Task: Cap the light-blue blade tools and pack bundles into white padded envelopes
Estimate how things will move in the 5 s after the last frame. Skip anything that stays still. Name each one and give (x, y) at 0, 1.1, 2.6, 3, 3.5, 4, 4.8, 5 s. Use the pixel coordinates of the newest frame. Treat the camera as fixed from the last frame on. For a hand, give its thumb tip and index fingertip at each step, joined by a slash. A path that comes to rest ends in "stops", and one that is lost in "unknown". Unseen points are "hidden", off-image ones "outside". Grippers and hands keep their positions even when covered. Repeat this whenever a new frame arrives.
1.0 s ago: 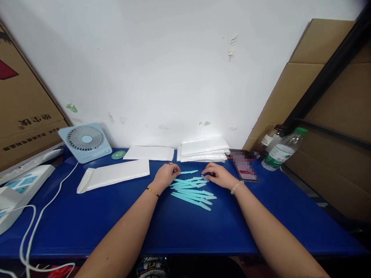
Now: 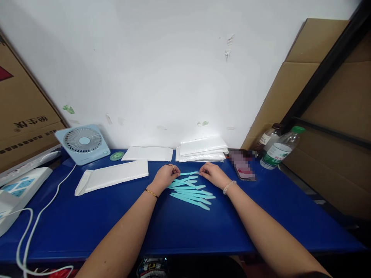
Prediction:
white padded envelope: (113, 176) (113, 176) (113, 176) (113, 176) (111, 179) (177, 208) (174, 185) (184, 178)
bundle of light-blue blade tools: (192, 193) (189, 189) (193, 173) (205, 167) (210, 166) (196, 172) (227, 167) (244, 153)
left hand: (178, 174)/(179, 175) (187, 193)/(188, 188) (198, 182)/(202, 173) (167, 179)/(163, 157) (142, 175)/(148, 170) (160, 231)/(169, 248) (180, 187)/(181, 165) (187, 185)/(187, 162)
right hand: (202, 173)/(201, 174) (200, 193)/(195, 190) (182, 174)/(180, 169) (197, 163)/(197, 164) (201, 161)/(200, 163) (191, 181)/(192, 177) (216, 159)/(216, 163) (242, 141)/(234, 148)

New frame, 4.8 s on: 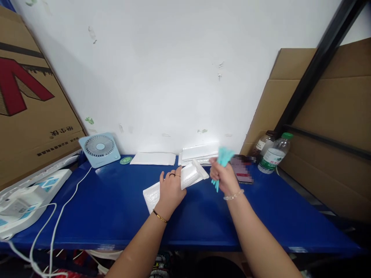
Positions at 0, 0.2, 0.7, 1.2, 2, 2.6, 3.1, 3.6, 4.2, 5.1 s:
white padded envelope: (177, 184) (185, 177) (186, 169) (183, 181) (205, 141) (207, 147) stops
white padded envelope: (154, 159) (154, 159) (154, 159) (154, 159) (154, 159) (153, 159) (168, 177) (166, 169) (148, 153) (141, 183)
bundle of light-blue blade tools: (221, 167) (234, 154) hidden hidden hidden hidden hidden hidden hidden hidden
bundle of light-blue blade tools: hidden hidden hidden hidden hidden hidden hidden (194, 189) (183, 184) (193, 181)
left hand: (181, 187)/(183, 167) (188, 184)/(187, 164) (192, 177)/(181, 158) (177, 183)/(189, 169) (159, 164)/(159, 160) (152, 170)/(153, 170) (157, 164)/(156, 163) (160, 157)/(154, 149) (152, 144)/(144, 133) (190, 178)/(186, 176)
right hand: (211, 160)/(212, 164) (231, 145)/(226, 150) (186, 151)/(184, 143) (188, 172)/(186, 146) (221, 137)/(222, 144) (167, 165)/(166, 162) (191, 191)/(186, 181) (190, 201)/(187, 176) (190, 190)/(186, 177) (200, 189)/(194, 175)

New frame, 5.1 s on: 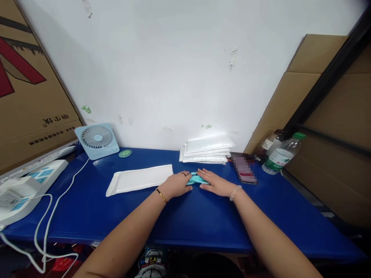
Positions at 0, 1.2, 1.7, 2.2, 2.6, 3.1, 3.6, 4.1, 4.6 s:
bundle of light-blue blade tools: (196, 179) (198, 187) stops
left hand: (192, 176)/(188, 174) (195, 174)/(193, 173) (190, 171)/(189, 175) (194, 181)/(191, 181) (189, 172)/(188, 171) (195, 178)/(193, 180) (196, 179)/(193, 180) (195, 173)/(193, 173) (192, 175)/(190, 173)
right hand: (201, 188)/(196, 173) (208, 181)/(207, 179) (208, 173)/(209, 174) (199, 183)/(201, 182) (209, 175)/(210, 174) (207, 180)/(208, 180) (208, 191)/(210, 188) (206, 175)/(209, 176) (209, 184)/(211, 181)

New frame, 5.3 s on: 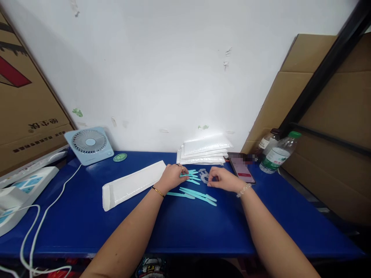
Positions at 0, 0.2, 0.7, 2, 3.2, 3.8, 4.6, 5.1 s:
light-blue blade tool: hidden hidden hidden hidden (189, 171) (193, 173) (194, 186) (190, 197)
left hand: (189, 178)/(187, 175) (196, 191)/(193, 188) (186, 175)/(184, 175) (191, 190)/(188, 189) (189, 173)/(187, 177) (191, 174)/(188, 178) (198, 187)/(193, 191) (183, 180)/(182, 177)
right hand: (208, 185)/(210, 183) (210, 198)/(211, 194) (207, 178)/(209, 178) (198, 190)/(198, 191) (206, 170)/(204, 168) (203, 172)/(201, 171) (203, 181)/(201, 180) (210, 186)/(211, 185)

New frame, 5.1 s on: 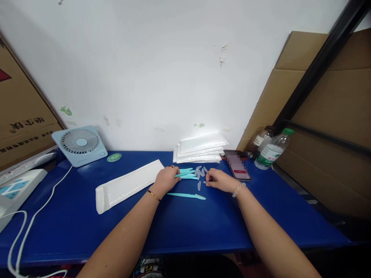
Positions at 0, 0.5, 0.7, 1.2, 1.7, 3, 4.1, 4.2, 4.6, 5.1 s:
left hand: (180, 179)/(179, 176) (181, 172)/(180, 176) (181, 169)/(181, 172) (183, 170)/(182, 174) (186, 185)/(183, 185) (181, 177)/(180, 176) (184, 184)/(183, 182) (182, 182)/(183, 180) (181, 181)/(180, 182) (181, 179)/(181, 180)
right hand: (207, 184)/(208, 184) (205, 175)/(207, 176) (205, 171)/(204, 172) (204, 168)/(202, 166) (199, 179)/(200, 181) (200, 169)/(201, 173) (201, 171)/(201, 174) (199, 174)/(199, 174) (203, 176)/(201, 177) (198, 177)/(195, 178)

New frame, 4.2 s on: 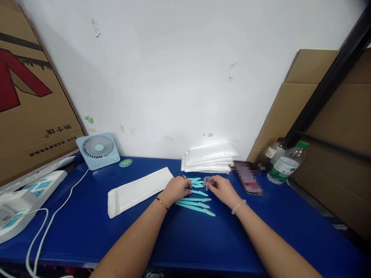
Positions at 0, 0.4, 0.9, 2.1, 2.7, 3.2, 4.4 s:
left hand: (191, 191)/(192, 189) (190, 190)/(189, 191) (190, 188)/(189, 189) (191, 182)/(190, 185) (190, 178)/(189, 182) (190, 178)/(190, 181) (185, 181)/(184, 185)
right hand: (208, 183)/(208, 184) (213, 186)/(210, 187) (208, 187)/(204, 187) (213, 182)/(210, 183) (212, 182)/(210, 182) (210, 179)/(209, 181) (216, 182)/(216, 181)

